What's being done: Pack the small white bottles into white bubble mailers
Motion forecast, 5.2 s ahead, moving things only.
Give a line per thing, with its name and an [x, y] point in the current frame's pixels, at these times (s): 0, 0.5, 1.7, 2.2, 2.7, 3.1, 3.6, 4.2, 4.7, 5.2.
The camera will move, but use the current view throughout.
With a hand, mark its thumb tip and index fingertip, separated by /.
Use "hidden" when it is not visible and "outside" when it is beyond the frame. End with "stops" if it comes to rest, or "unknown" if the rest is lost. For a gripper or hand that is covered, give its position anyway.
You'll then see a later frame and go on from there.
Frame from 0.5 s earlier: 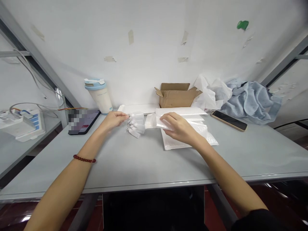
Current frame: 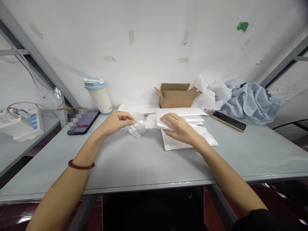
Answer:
white bubble mailer: [176, 123] [172, 132] [171, 130] [174, 130] [177, 131] [187, 125] [190, 130] [191, 132] stops
left hand: [137, 123]/[135, 125] [148, 134]/[145, 142] [148, 121]/[144, 132] [143, 115]/[147, 127] [151, 130]/[157, 126] [160, 131]/[156, 139] [167, 133]/[167, 138] [165, 132]/[161, 139] [127, 110]/[127, 110] [127, 115]/[127, 113]
right hand: [166, 129]/[160, 122] [162, 137]/[153, 132] [160, 132]/[152, 119] [160, 130]/[152, 126] [163, 127]/[161, 131] [163, 121]/[170, 120] [176, 121]/[177, 123] [174, 126]/[175, 127] [173, 121]/[174, 123] [172, 121]/[173, 123]

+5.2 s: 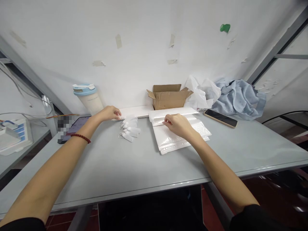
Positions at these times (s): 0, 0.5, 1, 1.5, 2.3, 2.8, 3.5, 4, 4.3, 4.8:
white bubble mailer: [132, 112] [133, 112] [134, 109] [126, 107] [157, 121] [161, 129] [162, 127] [171, 119] stops
left hand: [121, 119]/[120, 117] [118, 117]/[119, 118] [114, 110]/[115, 111] [105, 111]/[105, 113] [130, 128]/[130, 121] [140, 133]/[141, 133] [132, 125]/[132, 133] [122, 118]/[121, 121] [122, 118]/[121, 120] [119, 115]/[120, 118]
right hand: [165, 122]/[166, 124] [165, 122]/[166, 124] [165, 122]/[166, 124] [162, 116]/[162, 113] [166, 121]/[157, 122] [151, 141]/[142, 123] [156, 131]/[149, 122] [163, 123]/[158, 116] [162, 124]/[157, 117] [160, 126]/[157, 118]

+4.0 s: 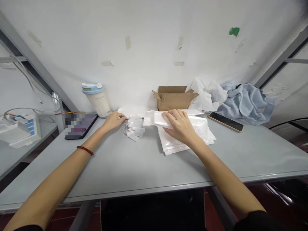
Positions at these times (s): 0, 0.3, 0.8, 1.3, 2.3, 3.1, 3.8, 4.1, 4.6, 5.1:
white bubble mailer: [176, 120] [176, 121] [175, 121] [174, 122] [174, 119] [173, 120] [171, 123] [174, 118] [174, 119] [173, 121]
small white bottle: [135, 117] [135, 118] [137, 116] [149, 121] hidden hidden hidden hidden hidden hidden
small white bottle: hidden hidden hidden hidden [135, 121] [132, 114] [145, 120] hidden hidden hidden
left hand: [127, 117]/[126, 120] [127, 117]/[126, 119] [126, 114]/[126, 117] [143, 121]/[146, 120] [125, 124]/[127, 125] [125, 113]/[124, 114] [139, 118]/[138, 120] [129, 124]/[128, 124] [132, 128]/[130, 131] [132, 119]/[131, 120]
right hand: [168, 124]/[163, 116] [167, 125]/[163, 117] [165, 127]/[163, 118] [163, 128]/[160, 118] [166, 123]/[165, 113] [165, 124]/[164, 115] [162, 127]/[160, 118] [167, 122]/[166, 112] [166, 123]/[165, 113] [165, 125]/[163, 116]

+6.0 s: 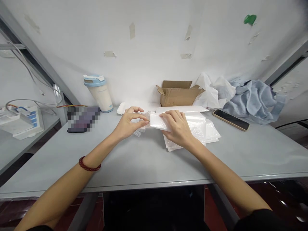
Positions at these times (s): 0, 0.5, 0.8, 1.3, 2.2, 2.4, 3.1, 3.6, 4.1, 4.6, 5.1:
white bubble mailer: [174, 123] [174, 122] [171, 125] [171, 123] [171, 126] [175, 125] [179, 125] [199, 104] [193, 124] stops
left hand: [148, 122]/[148, 122] [149, 124]/[148, 125] [152, 128]/[154, 130] [148, 119]/[146, 127] [144, 118]/[134, 127] [145, 115]/[149, 120] [148, 125]/[157, 120] [168, 111]/[165, 120] [170, 128]/[167, 133] [142, 109]/[144, 111] [126, 111]/[128, 111]
right hand: [164, 126]/[160, 117] [163, 127]/[159, 116] [160, 131]/[155, 118] [163, 127]/[160, 111] [158, 129]/[150, 122] [160, 127]/[153, 121] [161, 126]/[156, 124] [190, 100]/[199, 90] [181, 113]/[185, 118] [180, 113]/[183, 116] [176, 113]/[180, 118]

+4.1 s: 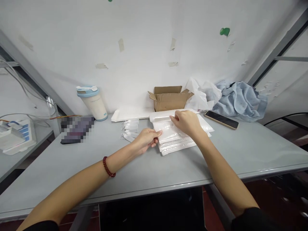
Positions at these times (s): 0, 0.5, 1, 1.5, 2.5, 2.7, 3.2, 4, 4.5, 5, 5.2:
white bubble mailer: [134, 114] [134, 114] [133, 114] [134, 111] [139, 113] [152, 120] [161, 126] [164, 129] [170, 120] stops
left hand: [163, 132]/[159, 137] [135, 116]/[137, 117] [120, 118]/[122, 118] [118, 113]/[120, 112] [116, 115]/[117, 116] [134, 127]/[139, 128] [147, 141]/[149, 137] [145, 134]/[137, 139] [131, 123]/[129, 129] [127, 142]/[135, 140] [130, 140]/[135, 138]
right hand: [172, 116]/[177, 121] [171, 117]/[175, 120] [167, 117]/[171, 122] [166, 118]/[170, 123] [155, 126]/[157, 116] [153, 131]/[150, 116] [158, 139]/[154, 115] [154, 141]/[146, 123] [160, 128]/[158, 118] [162, 124]/[160, 116] [161, 124]/[161, 115]

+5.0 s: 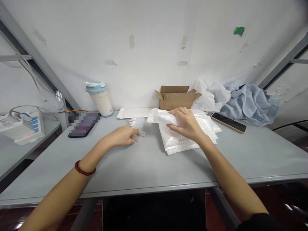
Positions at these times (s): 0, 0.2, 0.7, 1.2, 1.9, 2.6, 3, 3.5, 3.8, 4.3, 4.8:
white bubble mailer: [178, 119] [178, 118] [178, 119] [177, 122] [178, 119] [178, 119] [176, 123] [176, 123] [174, 125] [180, 116] [179, 116]
small white bottle: hidden [139, 133] [140, 116] [149, 121] hidden hidden hidden hidden hidden hidden hidden
small white bottle: hidden hidden [153, 160] [153, 160] [153, 160] [138, 118] [150, 123] hidden hidden hidden hidden
small white bottle: hidden hidden [156, 140] [156, 140] [156, 140] [156, 140] [156, 140] [156, 140] [156, 140] [156, 140] [152, 148]
left hand: [132, 140]/[140, 138] [137, 137]/[141, 136] [136, 113]/[136, 112] [143, 122]/[144, 123] [161, 151]/[157, 144] [136, 113]/[129, 112] [147, 123]/[142, 124] [147, 125]/[150, 124] [147, 130]/[155, 130] [152, 141]/[150, 136] [146, 141]/[146, 146]
right hand: [169, 124]/[168, 115] [168, 123]/[168, 115] [167, 124]/[167, 115] [165, 126]/[164, 119] [168, 122]/[168, 115] [168, 122]/[169, 115] [164, 127]/[164, 119] [163, 129]/[163, 120] [162, 131]/[160, 122] [171, 119]/[172, 111] [170, 120]/[171, 112]

